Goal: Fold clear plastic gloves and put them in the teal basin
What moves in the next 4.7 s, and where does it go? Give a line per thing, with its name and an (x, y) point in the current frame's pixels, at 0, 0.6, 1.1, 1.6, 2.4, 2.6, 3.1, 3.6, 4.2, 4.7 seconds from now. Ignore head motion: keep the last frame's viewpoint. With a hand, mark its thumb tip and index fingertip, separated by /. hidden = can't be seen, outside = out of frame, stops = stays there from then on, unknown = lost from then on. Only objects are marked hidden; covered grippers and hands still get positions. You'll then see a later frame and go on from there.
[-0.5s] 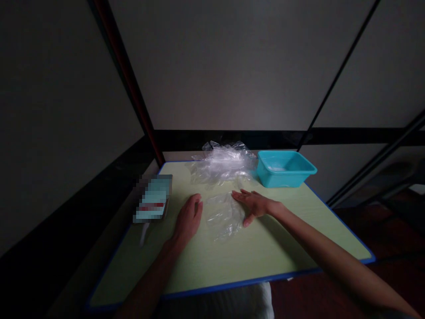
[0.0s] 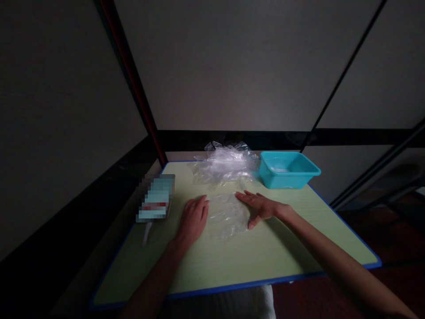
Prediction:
left hand: (207, 205)/(210, 200) (206, 208)/(210, 199) (222, 209)/(217, 193) (241, 215)/(226, 198) (235, 217)/(219, 200) (234, 218)/(218, 200) (234, 218)/(217, 200) (233, 216)/(217, 197) (242, 228)/(232, 205) (231, 232)/(225, 210)
right hand: (248, 229)/(236, 195) (232, 207)/(229, 192) (231, 212)/(228, 196) (231, 212)/(228, 197) (232, 211)/(230, 195) (234, 210)/(232, 195) (236, 209)/(236, 193) (235, 207)/(236, 193) (234, 216)/(231, 200) unknown

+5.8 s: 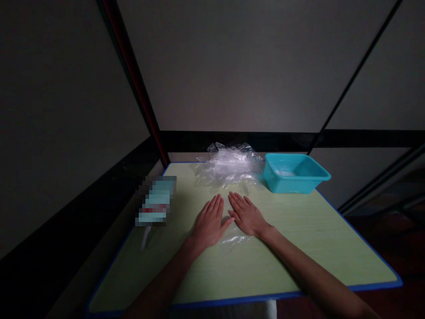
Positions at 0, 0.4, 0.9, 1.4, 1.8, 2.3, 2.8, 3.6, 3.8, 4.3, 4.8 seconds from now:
left hand: (232, 219)/(224, 201) (226, 215)/(218, 198) (247, 227)/(233, 204) (225, 233)/(217, 210) (206, 217)/(207, 204) (212, 201)/(230, 207) (212, 202)/(230, 209) (215, 203)/(230, 211) (220, 210)/(232, 213) (233, 261)/(244, 230) (232, 265)/(244, 231)
right hand: (230, 213)/(228, 197) (236, 205)/(233, 191) (234, 217)/(230, 201) unknown

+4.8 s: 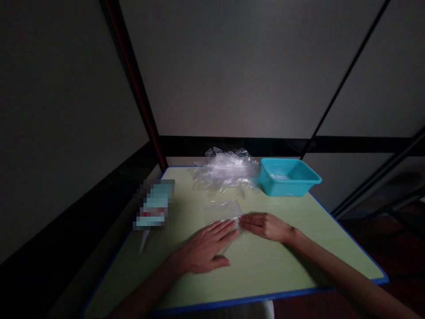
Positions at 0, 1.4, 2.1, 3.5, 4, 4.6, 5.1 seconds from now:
clear plastic glove: (224, 218) (225, 211) (225, 210) (220, 210) (219, 211) stops
left hand: (230, 268)/(241, 233) (221, 213)/(229, 205) (214, 199)/(222, 203) (212, 197)/(223, 202) (208, 198)/(219, 202) (196, 208)/(203, 202) (237, 214)/(230, 199)
right hand: (250, 230)/(239, 226) (239, 204)/(244, 213) (236, 202)/(239, 205) (224, 219)/(228, 201) (225, 220)/(229, 202) (224, 219)/(229, 201) (229, 220)/(228, 201)

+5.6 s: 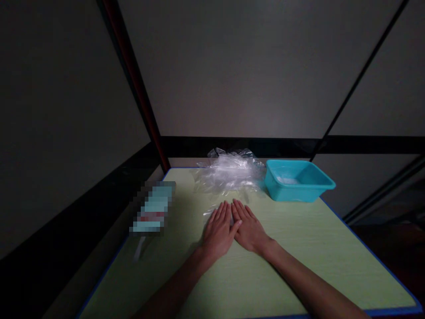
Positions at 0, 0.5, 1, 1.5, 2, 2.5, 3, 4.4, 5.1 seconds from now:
left hand: (239, 222)/(230, 206) (229, 225)/(222, 206) (227, 222)/(219, 201) (232, 234)/(233, 212) (235, 239)/(237, 218) (234, 237)/(233, 213) (206, 222)/(201, 199) (238, 223)/(232, 202) (225, 223)/(220, 205)
right hand: (232, 226)/(231, 206) (228, 225)/(233, 204) (241, 215)/(241, 198) (254, 213)/(238, 204) (248, 213)/(236, 201) (233, 223)/(230, 206) (235, 223)/(232, 204) stops

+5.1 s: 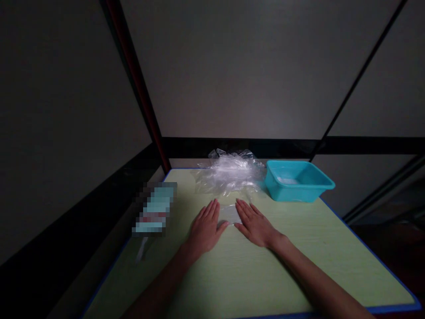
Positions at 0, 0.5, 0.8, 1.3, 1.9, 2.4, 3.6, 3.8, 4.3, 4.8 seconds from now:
clear plastic glove: (227, 214) (226, 214) (227, 215) (227, 216) (228, 220) (228, 224) (229, 223) (226, 221) stops
left hand: (226, 223)/(221, 205) (225, 223)/(219, 204) (221, 224)/(216, 201) (215, 229)/(217, 203) (203, 215)/(204, 199) (202, 222)/(205, 202) (235, 252)/(244, 226) (240, 259)/(250, 232) stops
right hand: (235, 225)/(235, 206) (235, 225)/(235, 204) (239, 218)/(239, 199) (245, 206)/(241, 205) (248, 213)/(247, 217) (250, 232)/(251, 235) (253, 218)/(252, 221) stops

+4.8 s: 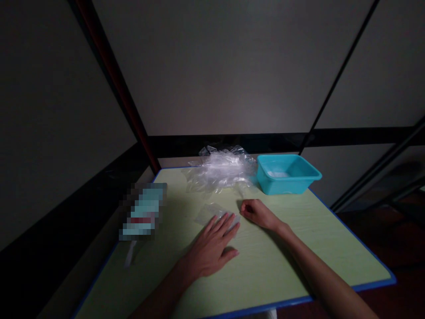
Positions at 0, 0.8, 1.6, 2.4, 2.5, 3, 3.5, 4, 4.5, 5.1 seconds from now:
right hand: (244, 213)/(243, 216) (239, 215)/(244, 215) (239, 214)/(244, 216) (244, 214)/(242, 219) (244, 214)/(242, 219) (243, 214)/(242, 219) (241, 217)/(242, 223) (237, 222)/(239, 227) (236, 224)/(240, 226) (235, 225)/(239, 226)

